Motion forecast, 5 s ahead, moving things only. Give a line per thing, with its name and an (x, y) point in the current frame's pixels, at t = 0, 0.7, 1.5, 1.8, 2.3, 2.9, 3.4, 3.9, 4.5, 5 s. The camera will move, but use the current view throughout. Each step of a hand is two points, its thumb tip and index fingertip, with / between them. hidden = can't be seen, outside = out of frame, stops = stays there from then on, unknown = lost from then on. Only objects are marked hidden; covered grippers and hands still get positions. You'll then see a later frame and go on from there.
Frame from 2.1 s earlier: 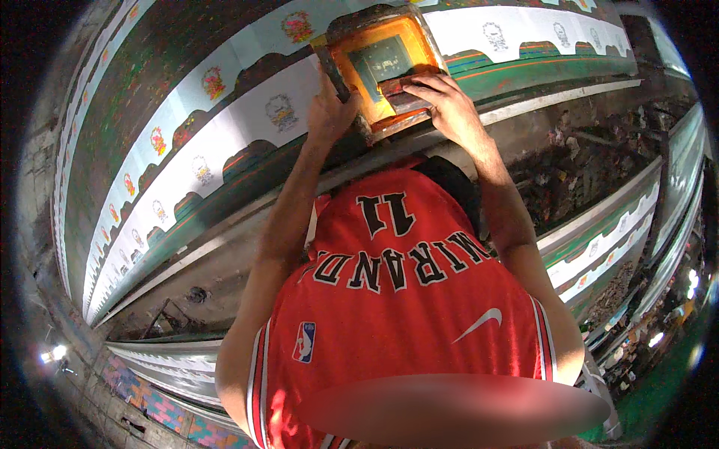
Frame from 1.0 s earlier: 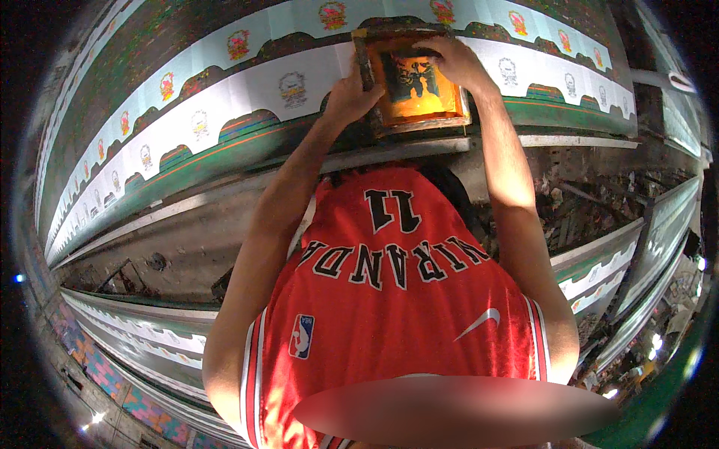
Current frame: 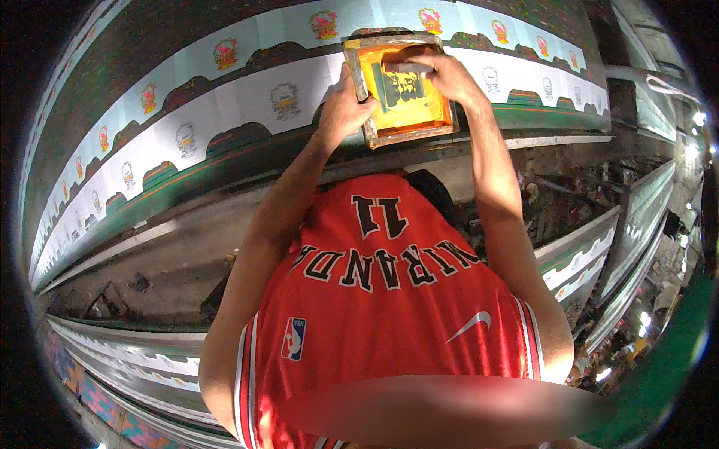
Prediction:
wooden screen-printing frame with orange ink: (401, 89) (411, 82) (462, 80) (449, 78) (466, 79) (469, 79) (497, 79) (545, 88) (543, 88) (549, 87)
small dark hand squeegee: (407, 65) (418, 105) (477, 100) (472, 97) (481, 99) (483, 91) (507, 102) (555, 108) (559, 110) (563, 103)
left hand: (373, 97)/(349, 62) (384, 99)/(352, 62) (429, 93)/(412, 57) (430, 92)/(412, 56) (447, 93)/(429, 55) (453, 95)/(426, 58) (470, 92)/(450, 51) (529, 94)/(511, 61) (535, 94)/(522, 62) (543, 97)/(525, 63)
right hand: (422, 74)/(407, 57) (445, 124)/(426, 103) (486, 118)/(478, 101) (483, 101)/(472, 89) (491, 107)/(480, 93) (495, 94)/(482, 80) (518, 116)/(507, 100) (561, 122)/(556, 107) (564, 118)/(557, 107) (568, 110)/(564, 96)

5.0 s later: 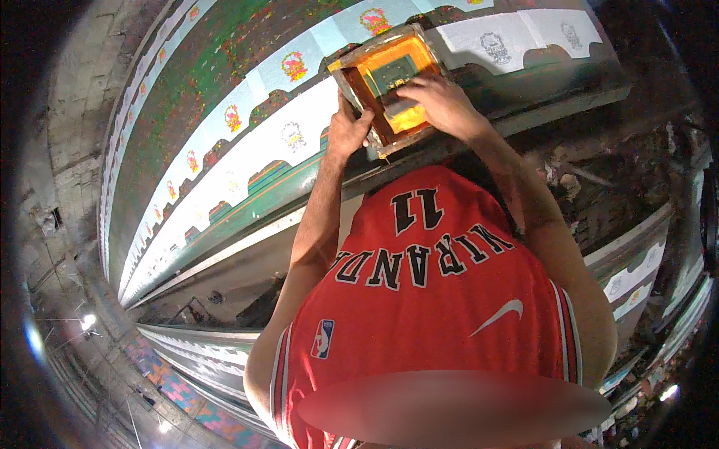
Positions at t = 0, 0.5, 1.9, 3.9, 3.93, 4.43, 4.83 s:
wooden screen-printing frame with orange ink: (392, 86) (402, 88) (492, 50) (559, 38) (563, 35) (580, 36) (572, 37)
small dark hand squeegee: (403, 101) (389, 58) (517, 73) (579, 60) (583, 57) (594, 59) (597, 59)
left hand: (371, 112)/(342, 85) (376, 112)/(338, 89) (458, 72)/(429, 41) (532, 55)/(493, 17) (537, 53)/(500, 15) (562, 47)/(537, 12) (561, 47)/(537, 17)
right hand: (420, 103)/(401, 91) (401, 61)/(384, 49) (533, 87)/(516, 69) (591, 77)/(578, 58) (595, 75)/(583, 56) (608, 77)/(595, 56) (606, 72)/(596, 54)

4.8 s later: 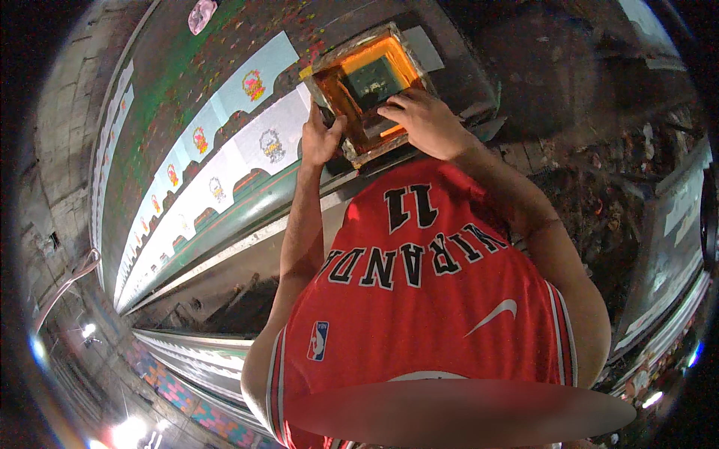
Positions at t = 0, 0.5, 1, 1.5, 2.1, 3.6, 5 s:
wooden screen-printing frame with orange ink: (372, 90) (370, 92) (376, 92) (382, 94) (392, 97) (408, 106) (355, 200)
small dark hand squeegee: (385, 114) (378, 106) (364, 77) (389, 116) (391, 98) (393, 80) (382, 213)
left hand: (343, 117)/(321, 90) (343, 115)/(321, 91) (349, 112)/(321, 88) (349, 107)/(326, 89) (360, 110)/(339, 91) (374, 116)/(359, 100) (343, 228)/(318, 219)
right hand: (405, 124)/(383, 109) (396, 100)/(373, 91) (380, 74)/(355, 65) (405, 103)/(381, 104) (415, 96)/(391, 89) (405, 80)/(390, 73) (389, 220)/(381, 202)

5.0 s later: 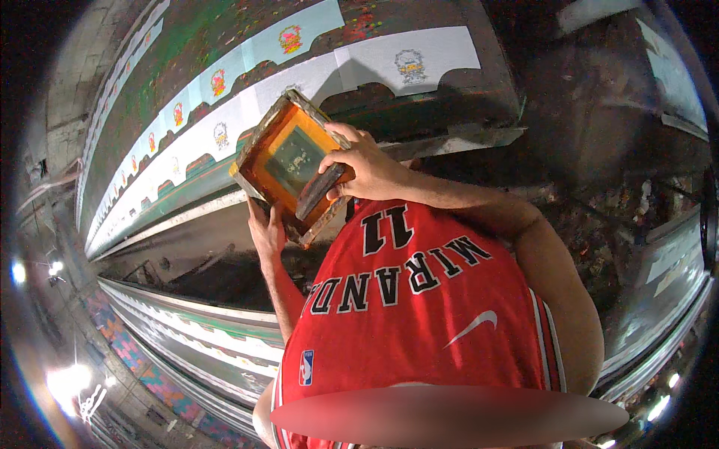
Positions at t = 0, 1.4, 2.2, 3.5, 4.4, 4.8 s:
wooden screen-printing frame with orange ink: (294, 166) (352, 222) (300, 177) (276, 143) (269, 133) (269, 129)
small dark hand squeegee: (320, 189) (371, 199) (307, 151) (285, 124) (274, 118) (250, 145)
left hand: (276, 201)/(251, 184) (370, 255)/(346, 281) (328, 191)/(321, 215) (290, 153)/(283, 170) (285, 146)/(280, 167) (282, 144)/(276, 169)
right hand: (329, 200)/(323, 172) (383, 193)/(358, 190) (315, 140)/(298, 148) (290, 118)/(273, 122) (275, 107)/(267, 121) (250, 132)/(246, 146)

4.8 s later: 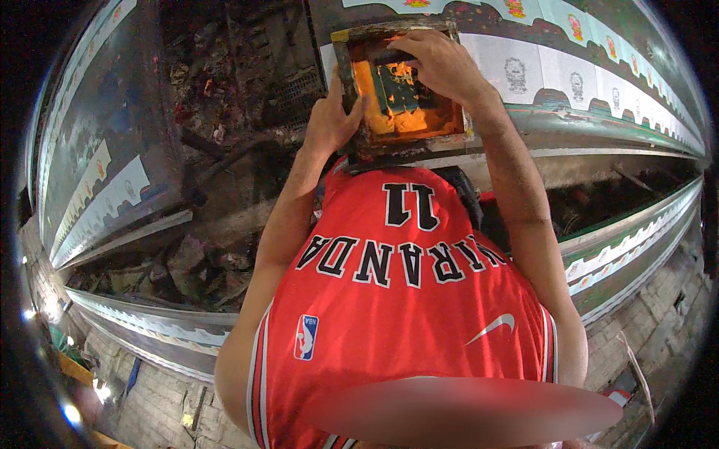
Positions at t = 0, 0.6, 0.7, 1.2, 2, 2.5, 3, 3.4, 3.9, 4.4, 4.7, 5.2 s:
wooden screen-printing frame with orange ink: (401, 88) (394, 98) (391, 99) (374, 103) (478, 99) (459, 102) (456, 108) (456, 110) (452, 112) (487, 113) (542, 114) (528, 109)
small dark hand squeegee: (392, 52) (398, 75) (400, 59) (393, 139) (502, 134) (475, 140) (469, 76) (475, 128) (474, 146) (499, 151) (552, 147) (551, 148)
left hand: (364, 97)/(332, 68) (351, 108)/(323, 85) (349, 110)/(321, 85) (335, 119)/(300, 91) (439, 112)/(411, 69) (430, 118)/(406, 79) (417, 119)/(395, 77) (423, 124)/(395, 84) (417, 130)/(384, 89) (446, 126)/(415, 83) (508, 123)/(487, 76) (508, 120)/(497, 83)
right hand: (415, 63)/(396, 44) (433, 88)/(405, 65) (429, 71)/(403, 49) (417, 159)/(395, 132) (518, 156)/(510, 128) (489, 163)/(485, 139) (482, 96)/(472, 74) (493, 132)/(478, 115) (495, 155)/(479, 132) (521, 174)/(510, 147) (565, 165)/(559, 142) (559, 162)/(560, 144)

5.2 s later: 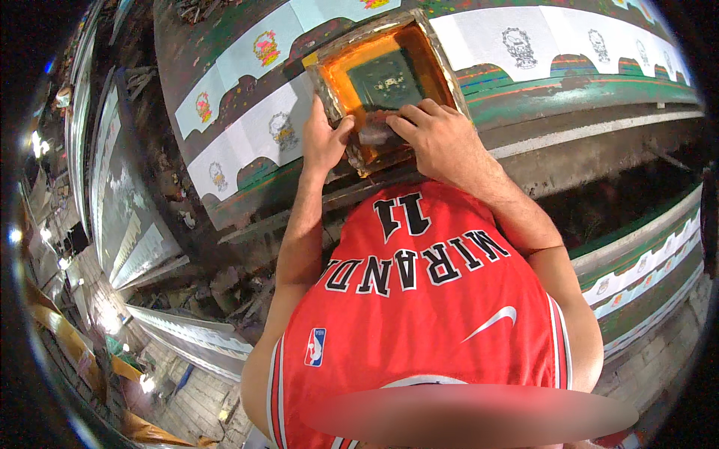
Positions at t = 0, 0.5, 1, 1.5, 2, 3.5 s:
wooden screen-printing frame with orange ink: (385, 90) (390, 94) (394, 92) (390, 91) (427, 70) (488, 62)
small dark hand squeegee: (384, 127) (372, 73) (391, 68) (415, 121) (455, 105) (513, 66)
left hand: (352, 114)/(331, 85) (353, 115)/(328, 83) (362, 112)/(327, 78) (367, 115)/(333, 88) (393, 98)/(358, 63) (464, 80)/(431, 51)
right hand: (414, 138)/(398, 118) (402, 74)/(377, 64) (419, 68)/(393, 54) (448, 131)/(421, 109) (488, 125)/(461, 98) (536, 72)/(516, 53)

